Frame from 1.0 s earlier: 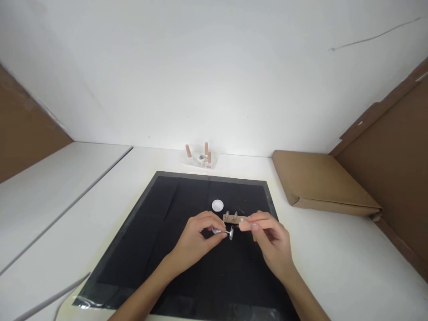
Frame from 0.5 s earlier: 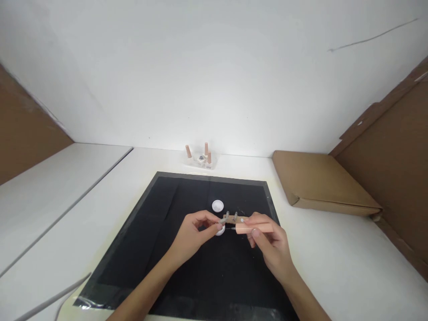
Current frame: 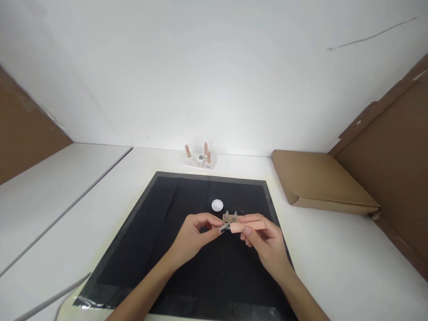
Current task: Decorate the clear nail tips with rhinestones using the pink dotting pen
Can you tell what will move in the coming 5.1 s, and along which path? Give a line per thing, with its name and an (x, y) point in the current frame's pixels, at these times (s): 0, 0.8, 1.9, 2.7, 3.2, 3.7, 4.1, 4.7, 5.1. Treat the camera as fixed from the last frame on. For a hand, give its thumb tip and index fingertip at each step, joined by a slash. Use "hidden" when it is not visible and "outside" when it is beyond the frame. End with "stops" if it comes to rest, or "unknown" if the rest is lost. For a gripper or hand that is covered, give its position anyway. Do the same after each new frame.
pink brush pen: (245, 226) (250, 221) (249, 224) (266, 229) (247, 252) (248, 262) (251, 265) (247, 258) (246, 258)
clear nail tip on metal holder: (223, 227) (222, 229) (226, 232) (221, 218) (224, 229) stops
right hand: (243, 225)/(238, 228) (250, 220)/(245, 225) (248, 222)/(244, 229) (257, 224)/(254, 238) (241, 248)/(233, 245) (238, 255)/(233, 257) (241, 255)/(236, 259) (241, 254)/(234, 252) (240, 254)/(232, 254)

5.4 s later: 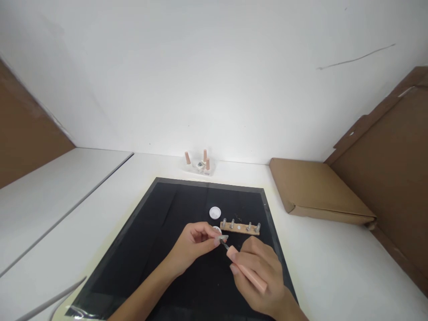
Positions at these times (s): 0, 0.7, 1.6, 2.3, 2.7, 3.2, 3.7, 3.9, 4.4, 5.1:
pink brush pen: (243, 266) (244, 266) (249, 263) (251, 261) (252, 257) (259, 278) (239, 277) (233, 270) (237, 274) (240, 274)
left hand: (222, 240)/(218, 241) (222, 240)/(218, 241) (222, 240)/(219, 241) (222, 242)/(219, 242) (222, 237)/(218, 236) (222, 236)/(218, 231) (225, 240)/(220, 239) (227, 246)/(219, 242) stops
right hand: (237, 261)/(231, 261) (237, 259)/(229, 256) (241, 256)/(235, 257) (244, 253)/(238, 256) (247, 254)/(238, 252) (247, 258)/(246, 264) (231, 264)/(228, 269) (226, 256)/(223, 261) (229, 258)/(226, 265) (230, 259)/(227, 263)

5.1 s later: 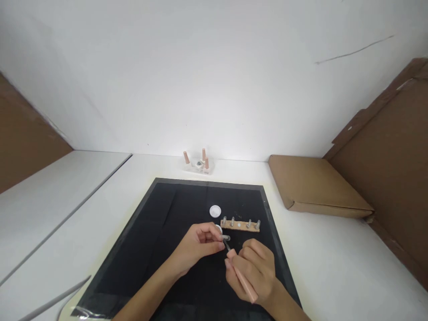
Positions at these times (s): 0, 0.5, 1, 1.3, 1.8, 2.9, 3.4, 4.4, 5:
pink brush pen: (240, 271) (239, 271) (242, 275) (241, 274) (244, 276) (246, 269) (240, 262) (238, 268) (236, 270)

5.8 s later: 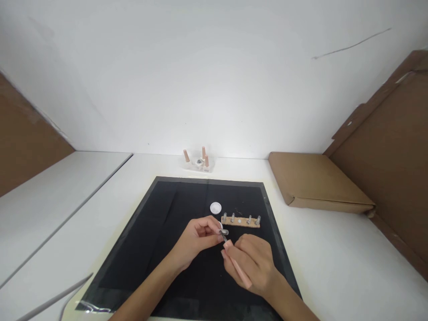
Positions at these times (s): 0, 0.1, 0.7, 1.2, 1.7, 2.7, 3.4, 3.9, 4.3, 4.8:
pink brush pen: (235, 261) (240, 262) (235, 261) (233, 264) (240, 265) (245, 266) (242, 267) (241, 267) stops
clear nail tip on metal holder: (223, 232) (223, 232) (223, 232) (223, 232) (222, 231) (222, 231) (218, 224) (218, 219) (213, 216) (220, 225)
left hand: (225, 238)/(219, 237) (225, 238)/(219, 237) (225, 238)/(219, 238) (225, 238)/(219, 237) (225, 239)/(218, 238) (223, 236)/(219, 236) (213, 223)/(219, 225) (213, 221)/(217, 220) (216, 217)/(216, 217) (224, 226)/(225, 229)
right hand: (227, 248)/(225, 250) (231, 247)/(229, 251) (226, 247)/(223, 250) (224, 251)/(222, 254) (230, 250)/(228, 255) (236, 248)/(234, 254) (233, 251)/(230, 255) (232, 252)/(230, 257) (231, 252)/(228, 257) (230, 255)/(226, 259)

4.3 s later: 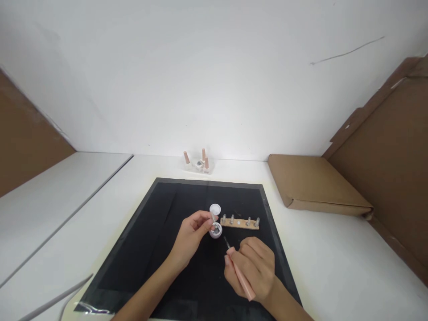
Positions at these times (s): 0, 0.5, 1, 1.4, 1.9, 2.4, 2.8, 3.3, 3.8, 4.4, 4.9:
clear nail tip on metal holder: (213, 218) (220, 227) (221, 232) (221, 234) (221, 236) (221, 238) stops
left hand: (216, 219)/(216, 219) (224, 228)/(224, 230) (223, 230)/(224, 234) (222, 230)/(224, 236) (222, 231)/(225, 238) (225, 235)/(225, 242) stops
right hand: (230, 254)/(227, 259) (229, 257)/(225, 261) (228, 254)/(224, 254) (225, 254)/(223, 254) (226, 255)/(222, 255) (222, 254)/(220, 253) (225, 256)/(221, 256) (225, 256)/(221, 256) (230, 258)/(223, 264) stops

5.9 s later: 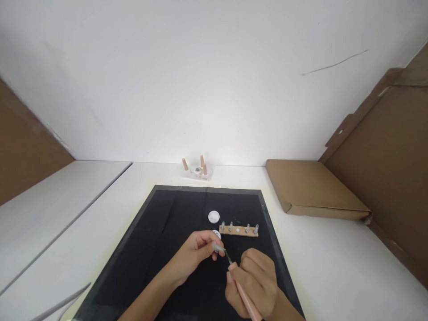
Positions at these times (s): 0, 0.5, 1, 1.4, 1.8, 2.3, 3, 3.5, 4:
left hand: (222, 243)/(222, 252) (222, 243)/(223, 252) (223, 240)/(225, 247) (225, 247)/(225, 243) (226, 256)/(222, 250) stops

